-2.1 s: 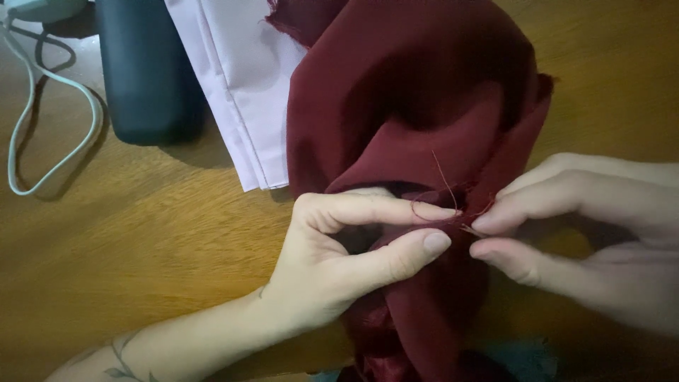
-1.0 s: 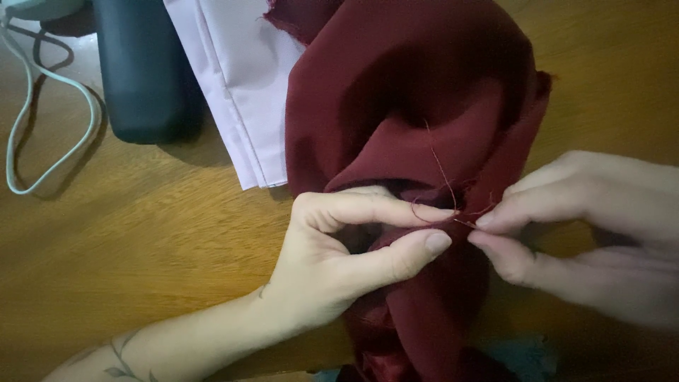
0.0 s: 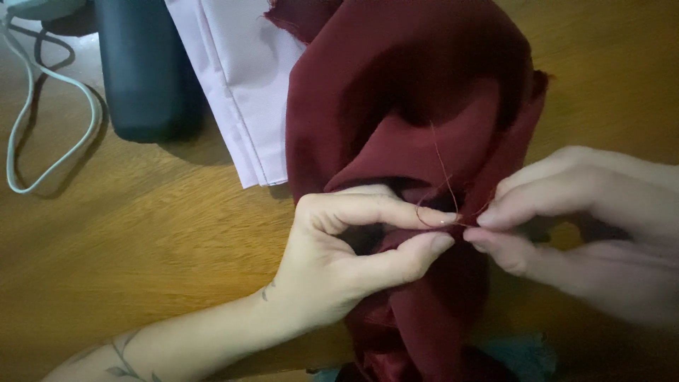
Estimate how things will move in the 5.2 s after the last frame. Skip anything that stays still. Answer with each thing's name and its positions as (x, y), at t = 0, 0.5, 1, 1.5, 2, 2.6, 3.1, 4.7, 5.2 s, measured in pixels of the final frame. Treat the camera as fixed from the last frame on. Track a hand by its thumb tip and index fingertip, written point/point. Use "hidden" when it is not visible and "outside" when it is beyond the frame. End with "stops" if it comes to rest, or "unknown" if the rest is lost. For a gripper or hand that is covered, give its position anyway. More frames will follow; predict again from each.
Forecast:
burgundy fabric garment: (416, 149) (413, 150) (415, 151) (412, 148) (412, 151) (414, 158) (413, 156) (428, 166) (424, 149)
green-handled seam ripper: (468, 226) (466, 224) (511, 216) (564, 205) (536, 236) hidden hidden hidden hidden
strand of red thread: (452, 194) (462, 226) (466, 231) (466, 231) (467, 229) (487, 211) (473, 250) (479, 219) (469, 205)
left hand: (446, 247)/(449, 218) (446, 249)/(451, 228) (446, 248)/(454, 227) (442, 243)/(446, 223) (448, 256)/(441, 239) (449, 265)/(439, 259) (453, 265)/(452, 249) (438, 259)/(429, 259) (514, 282)/(522, 247)
right hand: (472, 244)/(483, 217) (498, 229)/(545, 205) (638, 146)/(630, 156) (501, 254)/(497, 173) (495, 208)/(490, 204) (574, 155)/(513, 162) (588, 209)/(568, 222) (595, 186)/(638, 174) (668, 191)/(600, 182)

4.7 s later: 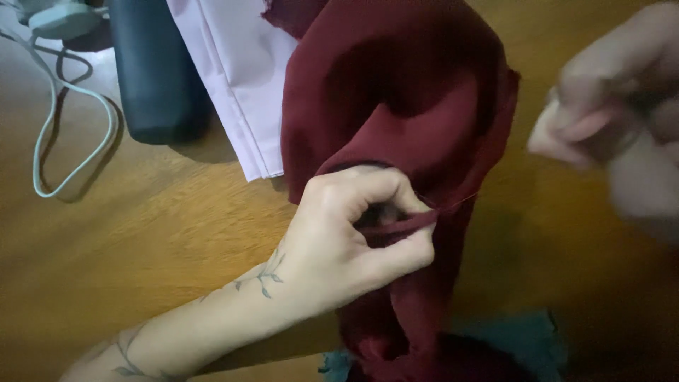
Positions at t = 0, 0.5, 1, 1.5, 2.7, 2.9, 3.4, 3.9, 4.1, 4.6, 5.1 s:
burgundy fabric garment: (403, 143) (398, 127) (398, 127) (405, 186) (401, 133) (402, 135) (404, 122) (411, 127) (416, 129) (407, 131) (418, 152)
strand of red thread: (465, 199) (449, 182) (426, 156) (387, 112) (430, 148) (432, 143) (414, 129) (456, 117) (467, 131) (475, 129) hidden
left hand: (422, 233)/(413, 232) (483, 241)/(489, 210) (468, 215)/(499, 162) (405, 135)/(432, 129) (442, 180)/(449, 164) (431, 169)/(438, 165) (431, 166)/(435, 158) (458, 200)/(466, 192) (456, 190)/(457, 183) (451, 211)/(452, 199) (461, 272)/(399, 200)
right hand: (570, 162)/(611, 150) (613, 151)/(563, 152) (520, 91)/(516, 94) (509, 136)/(463, 138) (436, 203)/(437, 184) (418, 189)/(458, 181) (512, 83)/(495, 64) (476, 142)/(473, 139) (551, 39)/(549, 38) (473, 173)/(451, 159) outside

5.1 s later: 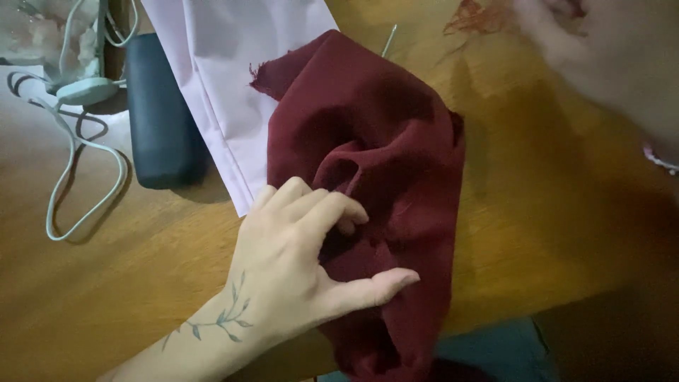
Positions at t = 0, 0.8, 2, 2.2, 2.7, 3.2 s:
burgundy fabric garment: (371, 186) (363, 174) (354, 173) (352, 173) (354, 174) (358, 177)
green-handled seam ripper: hidden (497, 200) (479, 224) (476, 228) (477, 188) (469, 198)
left hand: (412, 282)/(360, 225) (384, 248)/(377, 243) (386, 252)/(382, 230) (387, 256)/(382, 243) (394, 257)/(399, 236) (392, 259)/(393, 254)
right hand: outside/(587, 30) (423, 239)/(419, 221) (417, 270)/(392, 215) (403, 257)/(390, 233) (426, 197)/(430, 204) (417, 203)/(430, 220)

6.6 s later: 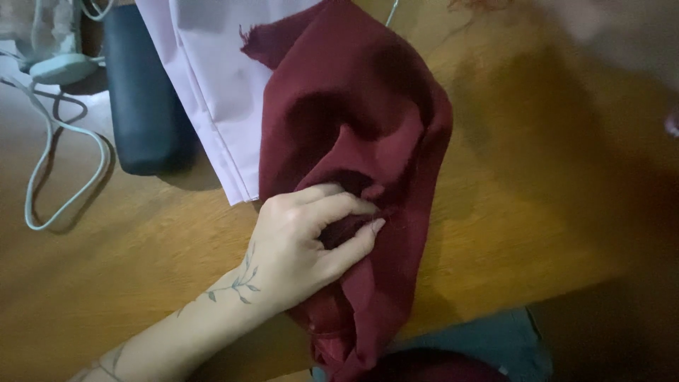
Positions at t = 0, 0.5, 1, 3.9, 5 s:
burgundy fabric garment: (355, 170) (354, 169) (362, 167) (369, 168) (366, 170)
left hand: (379, 223)/(375, 216) (379, 226)/(375, 219) (395, 245)/(392, 235) (400, 251)/(405, 242) (395, 247)/(405, 231)

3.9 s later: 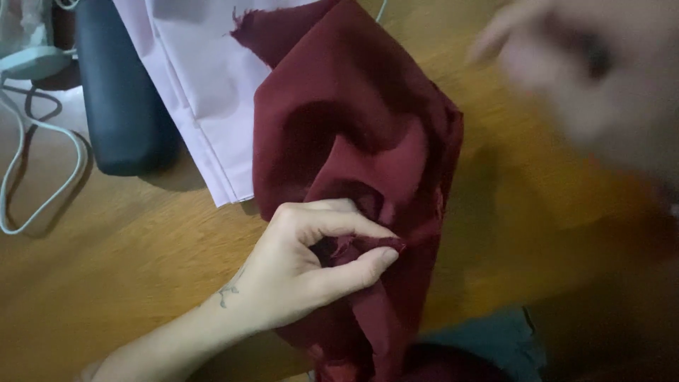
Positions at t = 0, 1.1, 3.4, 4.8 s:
burgundy fabric garment: (359, 168) (355, 170) (355, 173) (393, 166)
left hand: (392, 256)/(397, 246) (387, 251)/(397, 234) (380, 259)/(409, 263) (351, 230)/(350, 234)
right hand: (474, 100)/(458, 110) (417, 224)/(416, 218) unknown

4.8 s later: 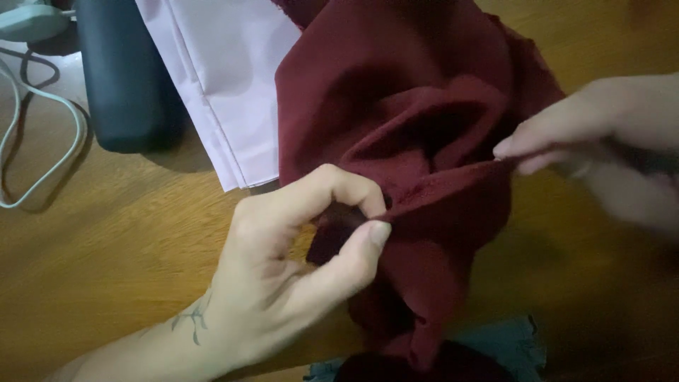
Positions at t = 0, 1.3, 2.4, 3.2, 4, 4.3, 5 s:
burgundy fabric garment: (414, 154) (411, 149) (426, 147) (428, 212) (417, 209) (429, 208) (434, 201)
green-handled seam ripper: hidden (508, 332) hidden hidden (578, 336) (572, 325) (539, 338)
left hand: (379, 223)/(377, 227) (371, 260)/(358, 246) (370, 286)/(386, 249) (360, 380)/(363, 369) (357, 352)/(285, 352) (306, 330)/(312, 367) (326, 339)/(311, 307)
right hand: (496, 153)/(538, 165) (417, 356)/(414, 316) (477, 380)/(456, 372) outside/(494, 372) (483, 250)/(476, 256) (487, 249)/(475, 252) (473, 274)/(461, 279)

